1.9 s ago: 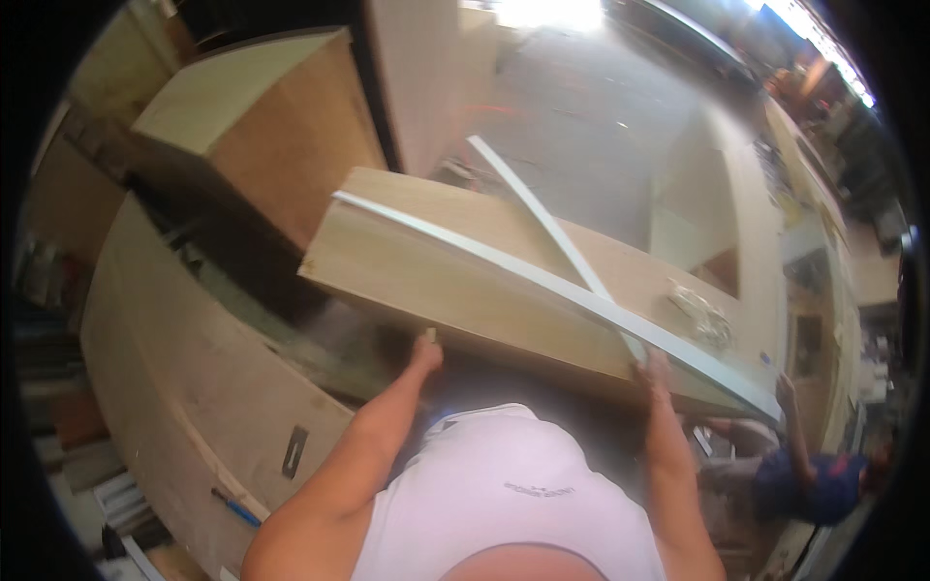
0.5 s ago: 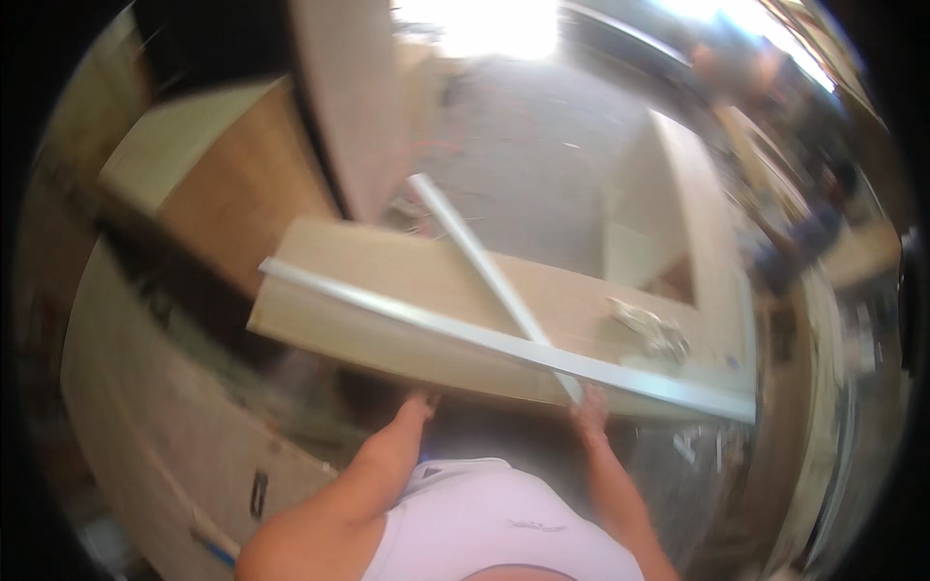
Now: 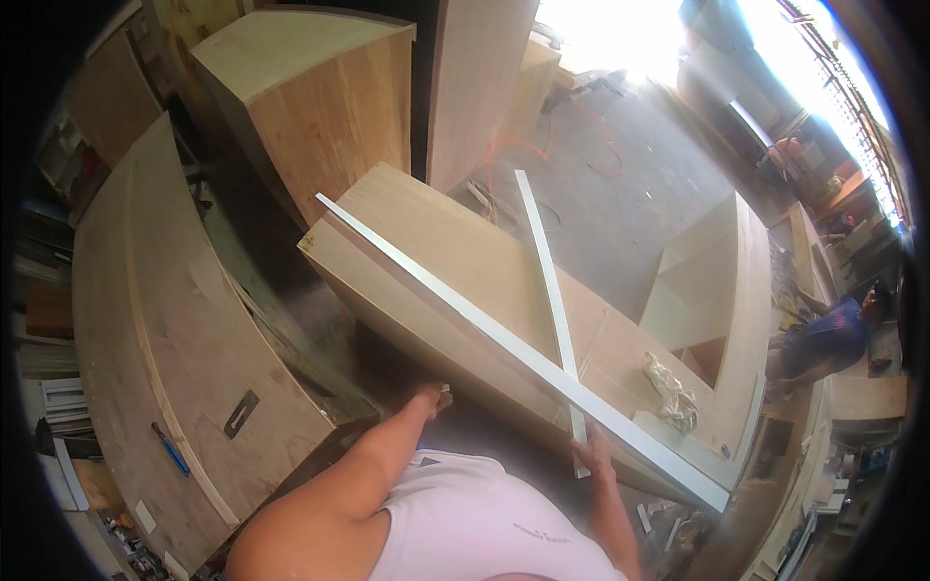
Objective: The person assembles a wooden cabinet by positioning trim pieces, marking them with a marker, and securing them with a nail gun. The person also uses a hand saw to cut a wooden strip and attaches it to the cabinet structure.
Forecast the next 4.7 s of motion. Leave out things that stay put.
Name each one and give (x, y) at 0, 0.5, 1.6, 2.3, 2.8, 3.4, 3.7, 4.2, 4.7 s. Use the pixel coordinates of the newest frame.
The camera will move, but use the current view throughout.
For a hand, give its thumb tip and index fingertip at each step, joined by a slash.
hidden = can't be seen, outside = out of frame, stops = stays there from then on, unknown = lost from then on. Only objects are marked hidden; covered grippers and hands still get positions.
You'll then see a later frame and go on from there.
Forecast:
wooden strip with one white face: (555, 298) (560, 320) (548, 333) (536, 334) (541, 322) (541, 303) stops
plain wooden strip: (443, 392) (428, 383) (411, 398) (403, 402) (399, 386) (425, 402) (424, 412) (362, 307) (424, 313)
left hand: (439, 381)/(443, 385) (430, 373)/(433, 376) (441, 386)/(424, 403) (425, 392)/(412, 408) (420, 378)/(405, 387) (436, 398)/(423, 408) (397, 398)/(379, 407) (255, 294)/(268, 294) (331, 360)/(338, 366)
right hand: (572, 441)/(584, 428) (566, 425)/(558, 429) (565, 405)/(548, 424) (548, 414)/(512, 416) (530, 426)/(517, 435) (546, 436)/(550, 434) (489, 443)/(502, 413) (436, 403)/(450, 379) (441, 335)/(448, 323)

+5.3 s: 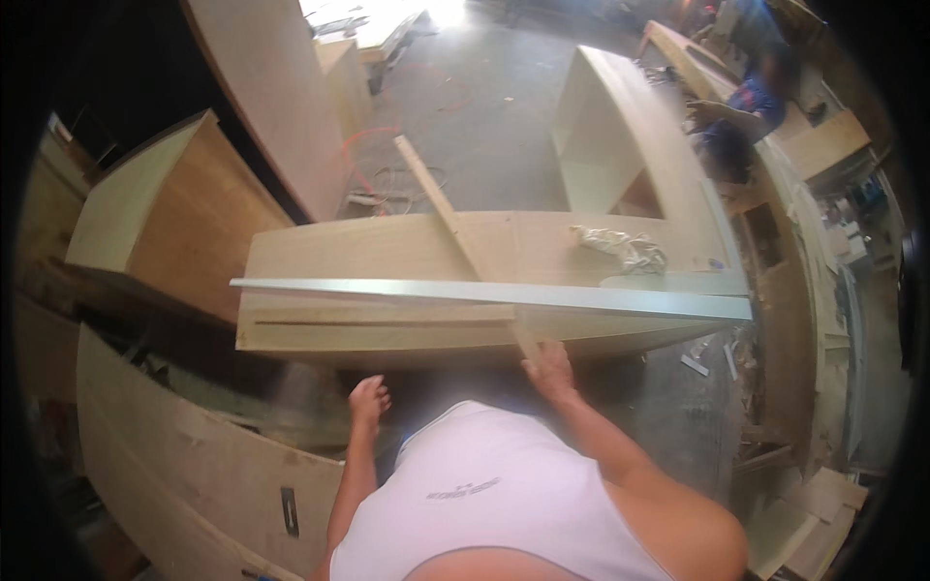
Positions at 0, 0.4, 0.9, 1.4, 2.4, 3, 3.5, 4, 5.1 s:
wooden strip with one white face: (465, 240) (467, 246) (475, 246) (494, 291) (417, 373) (318, 368) (267, 378) (282, 374) (278, 368)
long white trim piece: (494, 292) (488, 298) (493, 297) (495, 270) (350, 263) stops
left hand: (379, 377)/(383, 378) (435, 295)/(429, 299) (435, 271)/(430, 278) (426, 248)/(428, 254) (398, 370)/(383, 360) (314, 463)/(307, 458) stops
right hand: (522, 363)/(539, 347) (532, 369)/(541, 364) (542, 367)/(550, 366) (613, 388)/(621, 376) (568, 359)/(566, 336) (298, 345)/(299, 340) (239, 358)/(239, 356) (254, 352)/(252, 351) (245, 345)/(249, 342)

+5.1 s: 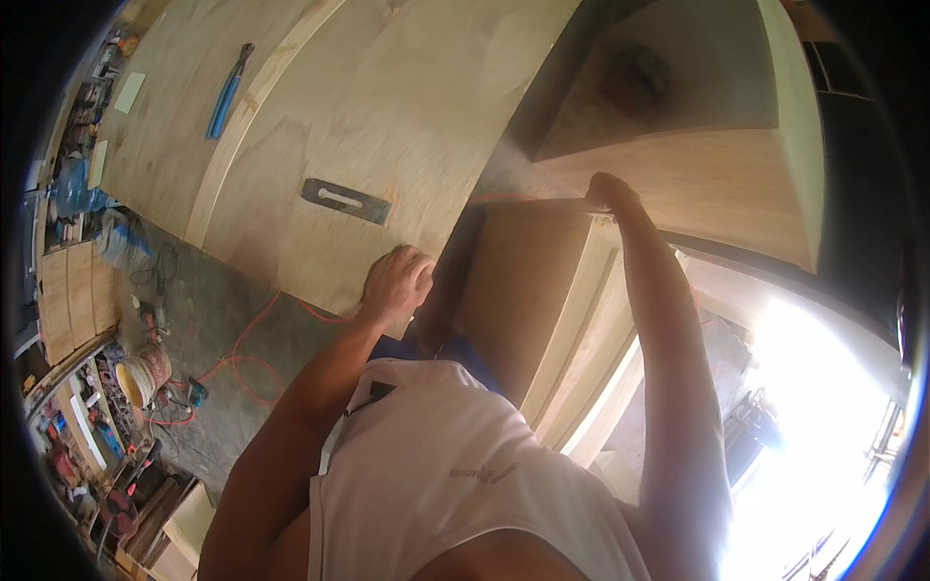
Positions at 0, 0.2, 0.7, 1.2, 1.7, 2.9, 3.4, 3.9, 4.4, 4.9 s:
wooden strip with one white face: (545, 206) (542, 207) (545, 202) (544, 203) (507, 244) (412, 538) outside outside outside outside
left hand: (428, 272)/(428, 266) (429, 271)/(429, 265) (432, 276)/(432, 267) (426, 276)/(423, 266) (408, 253)/(409, 242) (403, 535)/(412, 538) outside outside outside outside
right hand: (597, 202)/(595, 201) (597, 202)/(597, 202) (599, 203)/(601, 199) (583, 192)/(589, 183) (502, 247)/(501, 247) (391, 575)/(392, 562) (322, 540)/(317, 533) (287, 495)/(285, 491) outside outside

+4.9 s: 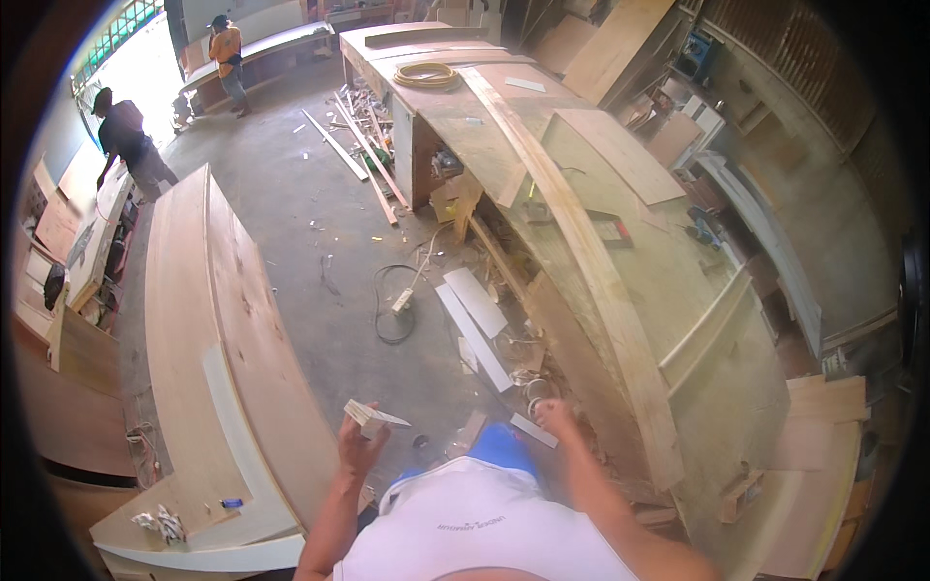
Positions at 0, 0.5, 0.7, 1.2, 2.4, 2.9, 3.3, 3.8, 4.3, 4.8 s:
wooden strip with one white face: (375, 417) (329, 410) (337, 418) (360, 448) outside hidden hidden hidden hidden hidden
yellow-green marker: (532, 189) (518, 179) hidden hidden (179, 462) hidden hidden hidden hidden hidden
left hand: (385, 430)/(374, 414) (333, 423)/(312, 422) (350, 422)/(327, 429) (370, 439)/(351, 455) outside unknown
right hand: (535, 404)/(534, 412) (523, 205)/(528, 209) (520, 210)/(528, 209) (524, 184)/(531, 186) (145, 435)/(148, 436) outside outside outside unknown

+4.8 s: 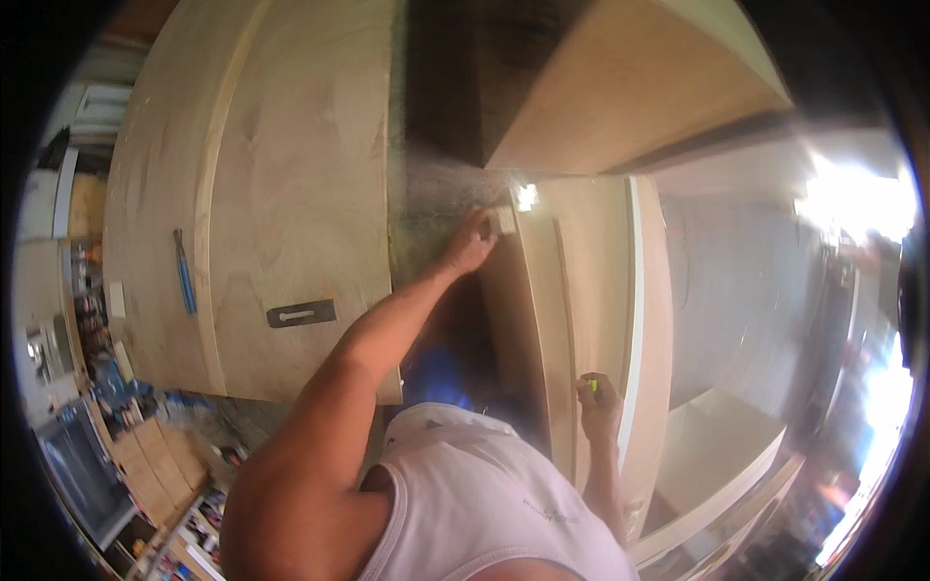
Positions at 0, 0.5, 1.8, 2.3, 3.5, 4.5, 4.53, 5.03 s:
wooden strip with one white face: (497, 222) (501, 242) (503, 216) (502, 215) (505, 214) (507, 218) (508, 217) (499, 218)
yellow-green marker: (593, 385) (547, 257) (548, 216) (541, 215) (541, 215) (569, 204) (568, 204) (556, 207)
left hand: (492, 235)/(494, 213) (513, 261)/(511, 233) (503, 237)/(504, 210) (499, 232)/(498, 211) (501, 235)/(500, 209) (500, 228)/(505, 199) (500, 228)/(505, 200) (496, 215)/(495, 201)
right hand: (581, 383)/(585, 380) (522, 253)/(540, 235) (528, 210)/(538, 200) (519, 211)/(534, 200) (518, 210)/(532, 201) (597, 194)/(574, 206) (593, 194)/(571, 205) (572, 202)/(551, 205)

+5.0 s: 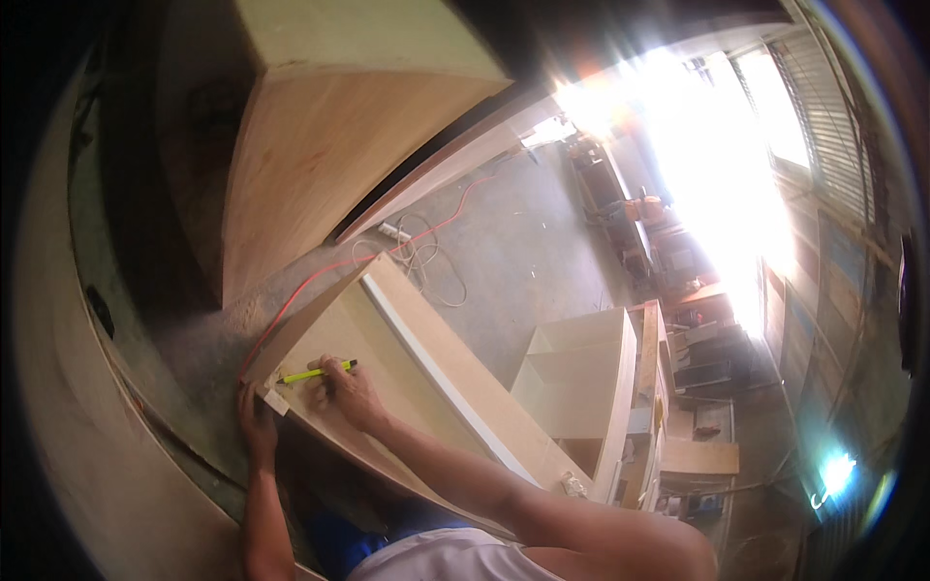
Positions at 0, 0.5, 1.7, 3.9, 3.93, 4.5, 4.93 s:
wooden strip with one white face: (270, 398) (257, 394) (234, 509) outside outside outside outside
yellow-green marker: (314, 373) (307, 376) (404, 445) outside outside (425, 494) hidden
left hand: (266, 399)/(255, 383) (258, 400)/(248, 383) (254, 524)/(240, 503) outside outside outside unknown
right hand: (324, 359)/(308, 373) (318, 367)/(298, 378) (408, 463)/(403, 450) outside outside (404, 515)/(395, 497) (357, 511)/(358, 485)

